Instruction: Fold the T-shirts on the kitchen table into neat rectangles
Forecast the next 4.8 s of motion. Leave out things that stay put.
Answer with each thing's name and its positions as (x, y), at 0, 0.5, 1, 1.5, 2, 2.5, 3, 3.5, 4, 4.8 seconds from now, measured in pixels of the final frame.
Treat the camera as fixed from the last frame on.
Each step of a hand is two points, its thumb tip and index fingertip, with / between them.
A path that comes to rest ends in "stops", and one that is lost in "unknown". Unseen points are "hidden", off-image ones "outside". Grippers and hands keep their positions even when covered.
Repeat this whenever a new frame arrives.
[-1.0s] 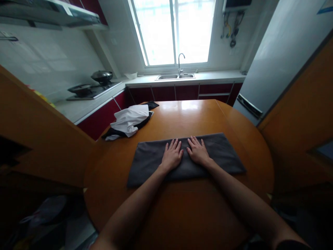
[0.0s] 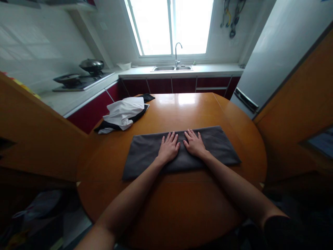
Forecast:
dark gray T-shirt: (181, 152) (181, 152) (181, 152) (181, 152) (181, 152) (181, 152) (176, 152) (175, 150) (172, 152) (172, 154)
right hand: (184, 141)/(185, 132) (184, 141)/(185, 132) (184, 141)/(184, 132) (187, 152)/(188, 141) (188, 156)/(189, 144) (220, 135)/(224, 129) (222, 142)/(225, 142) (223, 131)/(218, 124) (208, 123)/(203, 114) (204, 121)/(200, 114)

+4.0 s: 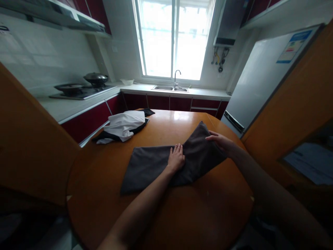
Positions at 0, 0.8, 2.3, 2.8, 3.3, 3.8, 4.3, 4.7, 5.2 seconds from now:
dark gray T-shirt: (176, 164) (175, 165) (166, 167) (155, 167) stops
left hand: (183, 155)/(182, 145) (181, 156)/(180, 147) (156, 162)/(158, 148) (138, 164)/(138, 148) (137, 165)/(135, 153) (136, 162)/(135, 153) (142, 153)/(145, 145) (145, 157)/(146, 148) (145, 156)/(145, 148)
right hand: (206, 139)/(202, 131) (203, 137)/(199, 131) (184, 163)/(182, 156) (183, 183)/(171, 170) (184, 181)/(169, 174) (183, 182)/(170, 174) (183, 183)/(169, 175) (177, 181)/(168, 169) (167, 152)/(169, 144)

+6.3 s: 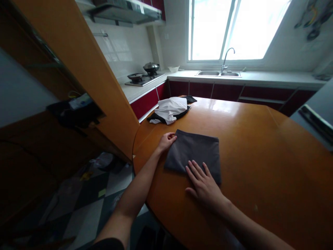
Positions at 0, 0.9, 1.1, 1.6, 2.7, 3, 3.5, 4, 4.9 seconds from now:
left hand: (177, 137)/(176, 134) (180, 139)/(181, 131) (179, 139)/(180, 131) (180, 139)/(181, 131) (177, 133)/(180, 131) (177, 134)/(180, 131) (180, 147)/(182, 139) (186, 153)/(187, 142) (178, 142)/(174, 145)
right hand: (188, 186)/(186, 167) (208, 148)/(206, 139) (215, 137)/(213, 137) (217, 139)/(217, 140) (216, 134)/(211, 131) (204, 143)/(202, 135) (219, 140)/(216, 134) (219, 139)/(215, 134) (223, 145)/(221, 148)

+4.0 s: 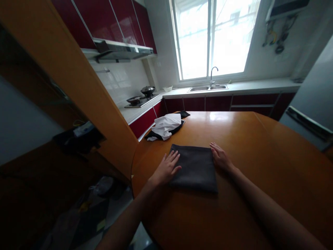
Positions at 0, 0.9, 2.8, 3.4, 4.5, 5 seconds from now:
dark gray T-shirt: (193, 167) (193, 167) (292, 151) (308, 150) (295, 150) (295, 150)
left hand: (181, 165)/(182, 154) (173, 156)/(170, 159) (264, 141)/(255, 144) (261, 135)/(260, 130) (207, 146)/(208, 142) (259, 144)/(252, 149)
right hand: (212, 148)/(208, 144) (216, 154)/(215, 157) (314, 150)/(317, 149) (253, 156)/(260, 147) (233, 151)/(229, 145) (285, 154)/(280, 149)

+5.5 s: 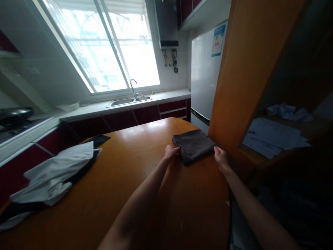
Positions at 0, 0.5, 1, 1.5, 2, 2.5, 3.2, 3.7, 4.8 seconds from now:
white T-shirt: (55, 175) (55, 175) (55, 175) (55, 175) (55, 175) (55, 175) (55, 175) (57, 176) (68, 178)
left hand: (181, 148)/(179, 150) (176, 144)/(176, 151) (131, 181)/(131, 172) (127, 192)/(129, 182) (127, 192)/(129, 181) (126, 193)/(128, 182) (66, 203)/(63, 195) (77, 202)/(67, 193) (63, 193)/(48, 192)
right hand: (215, 147)/(212, 146) (214, 149)/(212, 147) (158, 175)/(154, 172) (146, 181)/(143, 174) stops

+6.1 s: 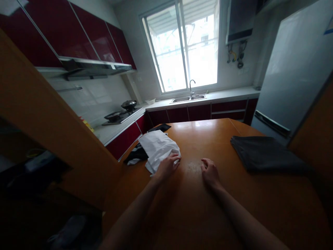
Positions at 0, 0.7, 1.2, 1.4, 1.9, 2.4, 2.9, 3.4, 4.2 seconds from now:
white T-shirt: (159, 149) (160, 152) (158, 154) (165, 155) (195, 159) (199, 171) (191, 165) (190, 169) (184, 188)
left hand: (178, 163)/(182, 159) (152, 162)/(154, 158) (155, 163)/(159, 160) (153, 163)/(155, 159) (163, 168)/(164, 158) (158, 175)/(156, 180) (154, 137)/(155, 134) (165, 166)/(169, 158) (163, 191)/(159, 188)
right hand: (203, 165)/(201, 160) (187, 170)/(184, 166) (172, 171)/(170, 172) (192, 166)/(189, 166) (239, 173)/(240, 162) (250, 174)/(246, 168) (227, 130)/(230, 128) (222, 160)/(217, 154) (218, 190)/(222, 195)

